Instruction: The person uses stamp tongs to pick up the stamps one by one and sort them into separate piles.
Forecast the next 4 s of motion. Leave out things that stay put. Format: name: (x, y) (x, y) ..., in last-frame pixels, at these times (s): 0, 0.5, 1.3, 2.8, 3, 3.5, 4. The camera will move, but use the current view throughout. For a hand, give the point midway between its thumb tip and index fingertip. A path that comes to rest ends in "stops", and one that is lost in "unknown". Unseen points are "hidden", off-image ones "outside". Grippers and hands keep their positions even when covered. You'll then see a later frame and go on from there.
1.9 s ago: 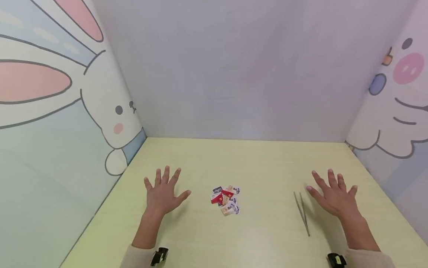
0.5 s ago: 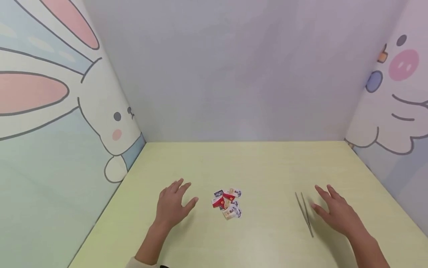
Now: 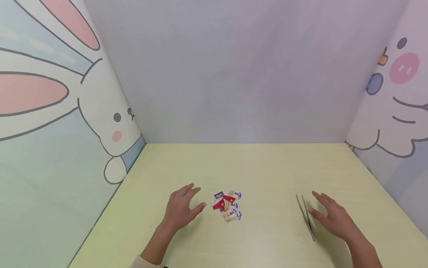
metal stamp tongs: (306, 217) (306, 217) (306, 215) (304, 213) (304, 212) (305, 204) (304, 196)
left hand: (202, 200) (211, 206) (220, 216) (231, 231) (230, 232) unknown
right hand: (315, 205) (312, 209) (308, 215) (312, 221) (313, 220) (314, 212) (311, 203)

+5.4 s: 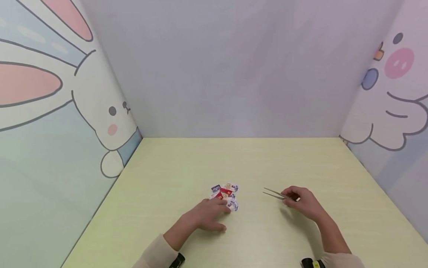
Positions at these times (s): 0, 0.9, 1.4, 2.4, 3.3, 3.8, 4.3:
metal stamp tongs: (280, 196) (265, 199) (257, 202) (250, 201) (251, 201) (263, 198) (267, 197)
white and beige stamp with purple figure: (231, 200) (231, 200) (231, 200) (231, 200) (231, 201) (241, 199) (246, 196)
left hand: (228, 225) (228, 228) (229, 227) (229, 227) (227, 221) (226, 218) (227, 212)
right hand: (285, 201) (269, 203) (262, 207) (253, 205) (255, 205) (267, 202) (273, 200)

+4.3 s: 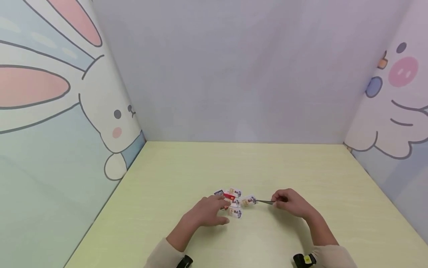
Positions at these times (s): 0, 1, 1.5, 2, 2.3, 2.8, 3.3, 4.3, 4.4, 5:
metal stamp tongs: (271, 203) (285, 194) (290, 189) (294, 185) (295, 181) (296, 176) (296, 175) (298, 181) (298, 181) hidden
white and beige stamp with purple figure: (249, 201) (264, 191) (269, 184) (273, 179) (275, 175) (278, 169) stops
left hand: (230, 217) (231, 207) (233, 208) stops
right hand: (276, 206) (290, 197) (295, 192) (299, 188) (301, 185) (303, 181) (303, 180) (305, 186) (304, 186) unknown

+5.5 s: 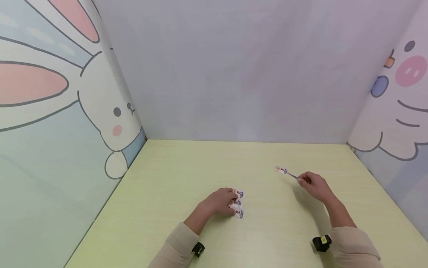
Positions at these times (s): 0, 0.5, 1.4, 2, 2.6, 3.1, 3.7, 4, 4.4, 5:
metal stamp tongs: (298, 179) (292, 172) (278, 180) (269, 185) (265, 188) (261, 188) (257, 190) (256, 190) (258, 190) (268, 190)
white and beige stamp with purple figure: (238, 194) (238, 194) (238, 194) (238, 194) (238, 194) (238, 194) (238, 194) (237, 190) (238, 188) (247, 187)
right hand: (302, 181) (295, 176) (283, 184) (275, 189) (270, 192) (266, 193) (260, 193) (261, 193) (263, 193) (273, 194)

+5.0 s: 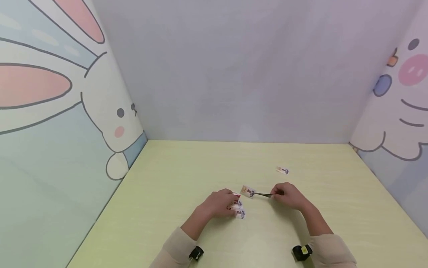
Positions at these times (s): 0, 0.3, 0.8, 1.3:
metal stamp tongs: (269, 195) (272, 193) (282, 194) (289, 192)
white and beige stamp with purple figure: (248, 191) (252, 190) (261, 190) (268, 187)
right hand: (274, 199) (278, 198) (288, 198) (295, 196)

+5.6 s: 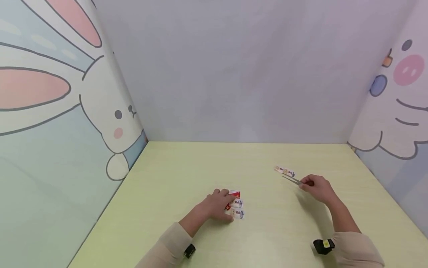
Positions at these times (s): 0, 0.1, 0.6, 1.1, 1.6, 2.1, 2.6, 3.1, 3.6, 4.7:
metal stamp tongs: (297, 182) (295, 182) (287, 185) (277, 188) (266, 189) (257, 191) (253, 192) (252, 193) (250, 194) (260, 193)
right hand: (304, 188) (302, 188) (293, 190) (281, 192) (270, 193) (261, 195) (257, 195) (256, 197) (254, 197) (265, 197)

